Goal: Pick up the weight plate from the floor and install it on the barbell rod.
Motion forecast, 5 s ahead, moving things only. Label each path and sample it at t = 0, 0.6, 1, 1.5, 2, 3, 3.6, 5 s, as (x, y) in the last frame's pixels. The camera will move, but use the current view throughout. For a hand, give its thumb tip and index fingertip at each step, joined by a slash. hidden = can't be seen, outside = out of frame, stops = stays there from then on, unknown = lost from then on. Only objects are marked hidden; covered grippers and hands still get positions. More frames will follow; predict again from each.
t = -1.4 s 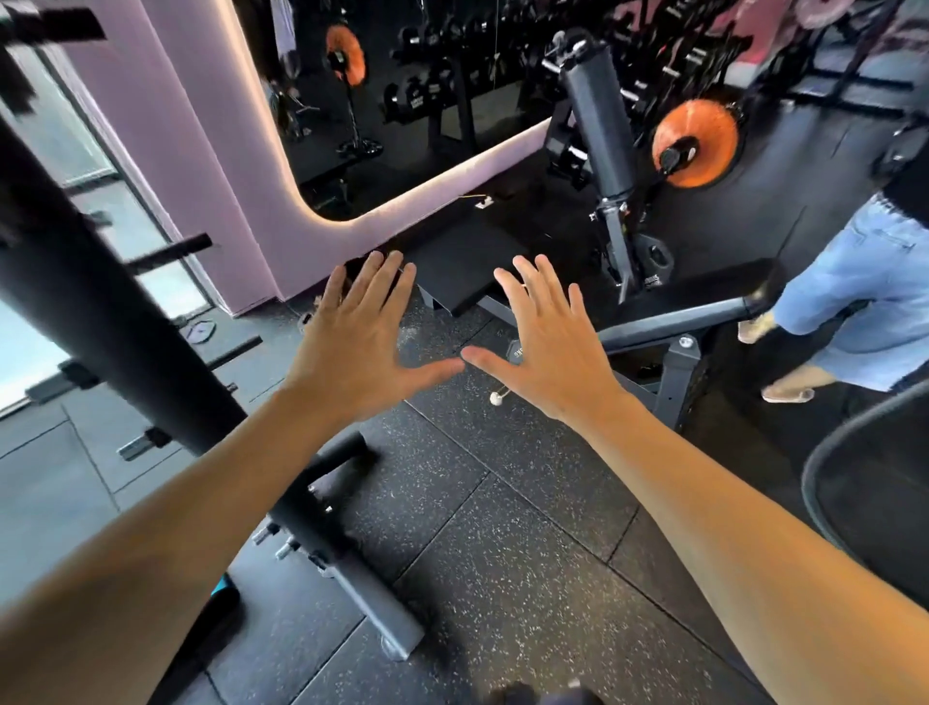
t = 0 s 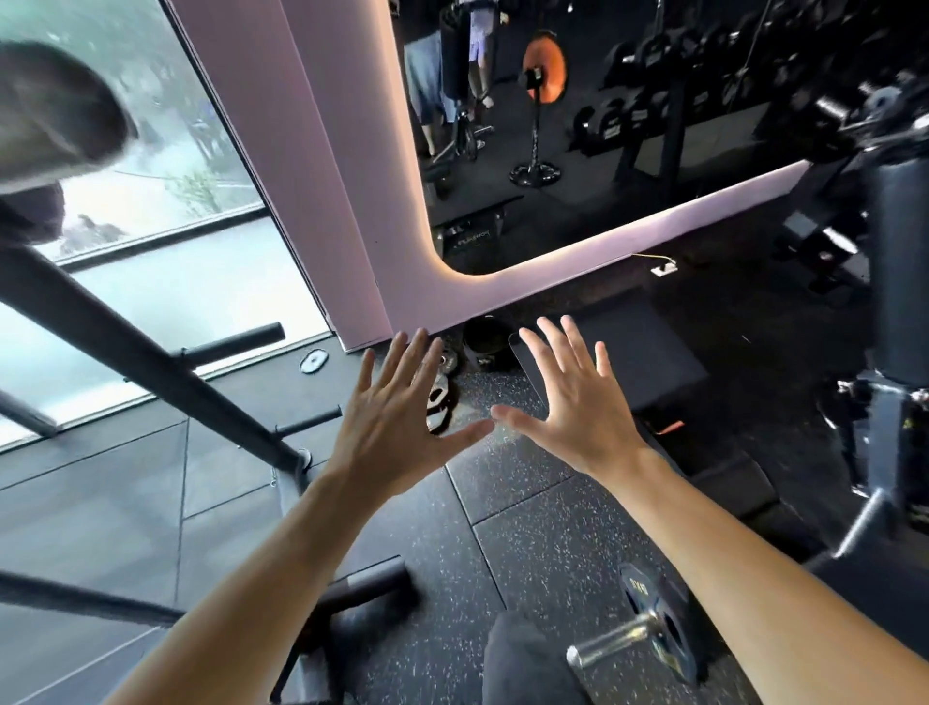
black 5 kg weight plate: (436, 395) (436, 395) (436, 395) (436, 395) (436, 395) (424, 395) (398, 349) outside
left hand: (493, 420)/(437, 333) (488, 260)/(440, 228) (472, 223)/(426, 210) (406, 228)/(384, 224) (399, 304)/(387, 303) (417, 393)/(407, 371) (393, 344)/(371, 335) outside
right hand: (495, 404)/(527, 329) (488, 259)/(494, 227) (473, 227)/(474, 206) (420, 231)/(435, 217) (413, 306)/(426, 298) (426, 391)/(450, 376) (398, 343)/(409, 319) outside

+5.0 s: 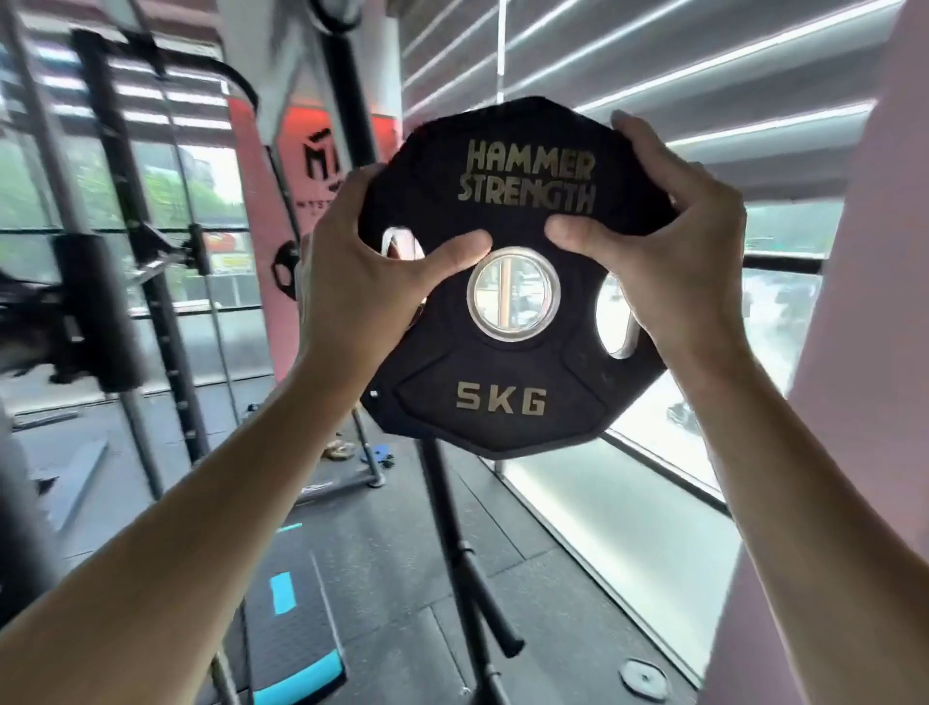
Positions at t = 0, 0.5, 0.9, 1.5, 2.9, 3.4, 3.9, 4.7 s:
black 5 kg weight plate: (512, 291) outside outside outside outside outside outside hidden
left hand: (487, 235)/(415, 192) outside outside outside outside outside (86, 307)/(44, 184) (731, 455)/(671, 390)
right hand: (550, 227)/(624, 120) outside/(89, 97) outside outside (59, 369)/outside outside (128, 313)/(192, 225) (743, 465)/(774, 406)

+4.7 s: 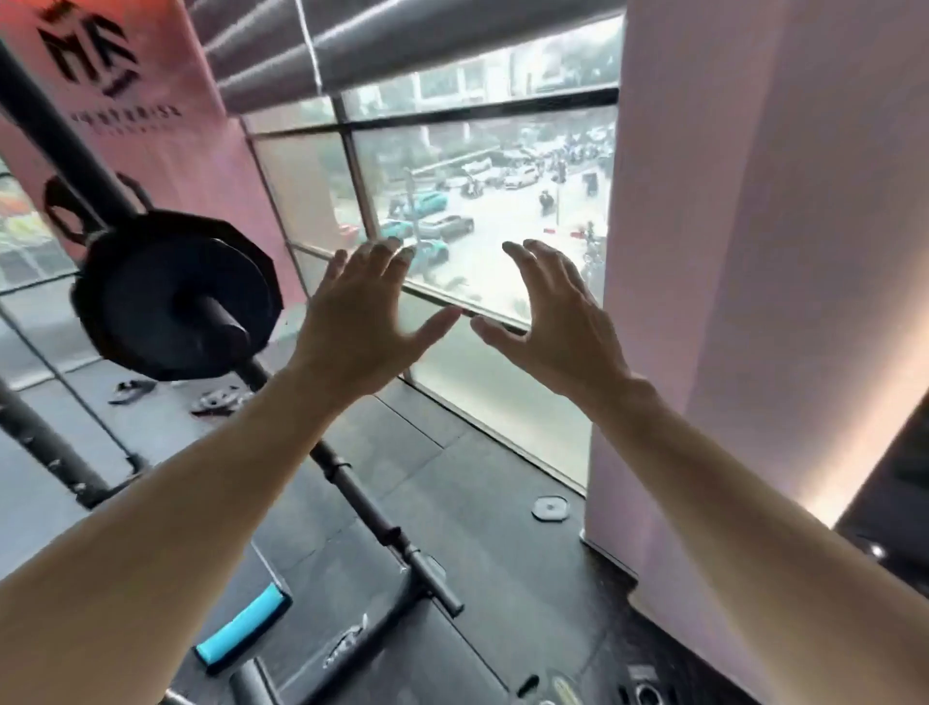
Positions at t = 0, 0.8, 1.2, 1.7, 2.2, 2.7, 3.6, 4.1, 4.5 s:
black 5 kg weight plate: hidden (550, 684) (550, 684) outside outside (560, 632) (466, 171) outside hidden
left hand: (459, 312)/(414, 255) (551, 515)/(535, 492) (552, 653)/(540, 626) outside/(535, 668) outside/(531, 671) (557, 630)/(526, 585) (456, 165)/(384, 81) outside unknown
right hand: (479, 318)/(516, 248) (562, 508)/(596, 489) (568, 646)/(601, 631) outside outside (564, 629)/(601, 594) (477, 166)/(537, 62) outside outside

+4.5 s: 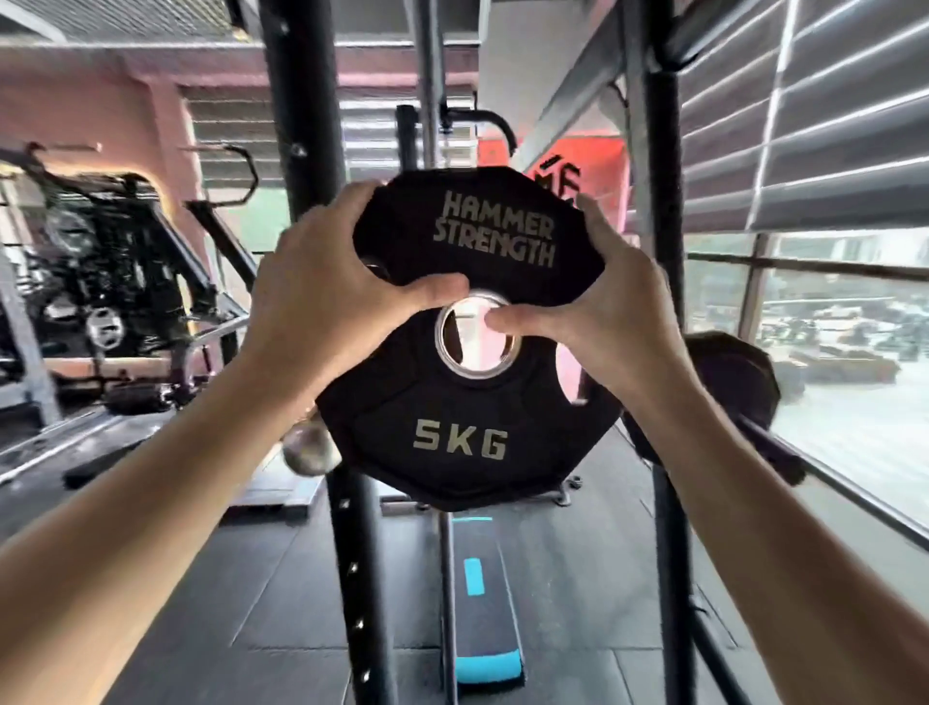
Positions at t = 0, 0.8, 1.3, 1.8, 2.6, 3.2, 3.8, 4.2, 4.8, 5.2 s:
black 5 kg weight plate: (478, 336) (294, 446) (321, 409) (344, 375) (367, 349) (377, 340) stops
left hand: (475, 278)/(401, 191) (277, 394)/(223, 307) (302, 411)/(271, 281) (325, 411)/(308, 278) (348, 370)/(348, 268) (509, 270)/(502, 233) outside outside outside outside
right hand: (488, 324)/(563, 204) (334, 423)/(410, 291) (379, 400)/(404, 288) (377, 404)/(399, 282) (390, 373)/(416, 278) (530, 303)/(577, 241) outside outside outside outside

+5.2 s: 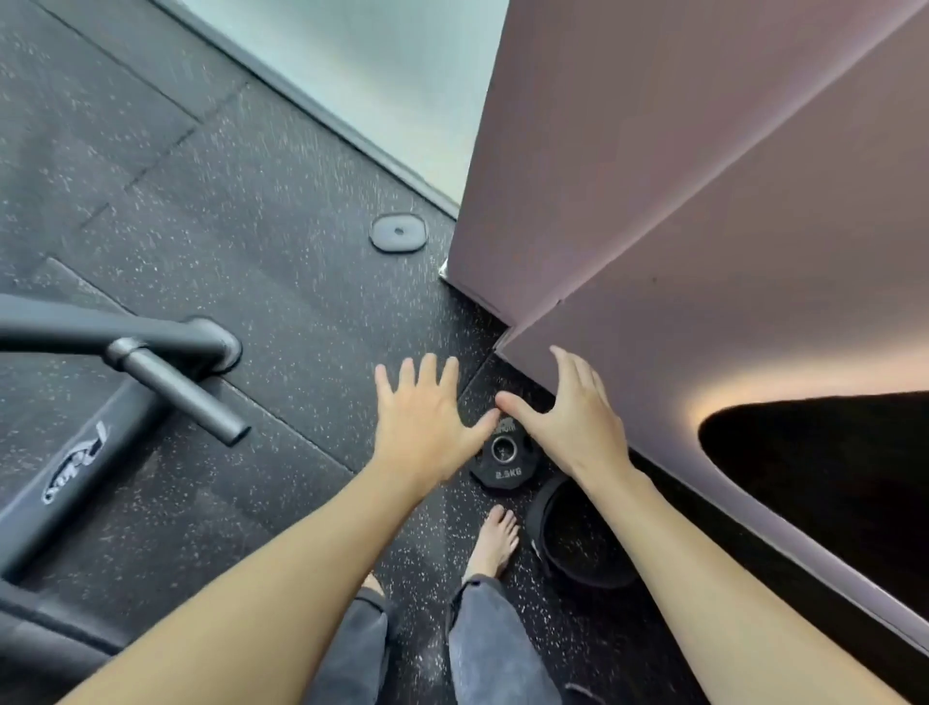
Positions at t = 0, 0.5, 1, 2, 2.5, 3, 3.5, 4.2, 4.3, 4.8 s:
black 2.5 kg weight plate: (504, 451) (504, 451) (503, 449) outside hidden hidden hidden hidden hidden hidden
left hand: (496, 405)/(449, 355) (487, 453)/(461, 437) (497, 449)/(471, 429) outside unknown
right hand: (500, 390)/(557, 342) (507, 443)/(536, 417) (508, 449)/(531, 423) outside unknown

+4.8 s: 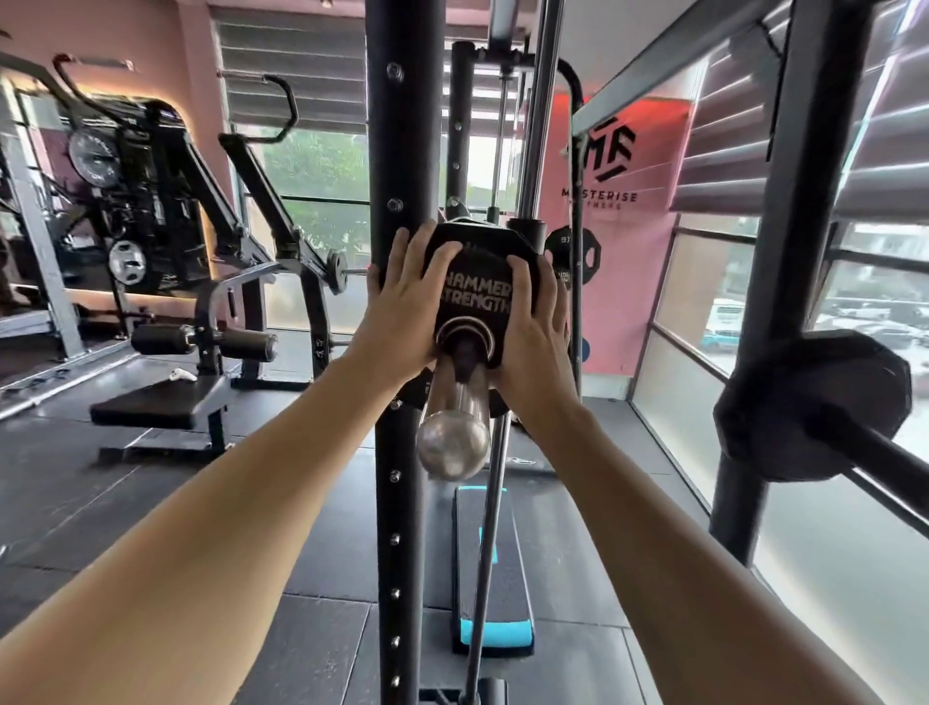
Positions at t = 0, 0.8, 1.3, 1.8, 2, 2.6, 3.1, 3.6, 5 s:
left hand: (453, 335)/(450, 245) (446, 292)/(446, 234) (785, 323)/(761, 245) outside outside outside/(393, 674) outside (21, 643)/outside (128, 331)/(122, 319)
right hand: (469, 361)/(517, 260) (519, 339)/(545, 260) (867, 315)/(889, 264) outside outside outside/(542, 624) outside/(135, 669) (71, 630)/(152, 522) (151, 339)/(188, 321)

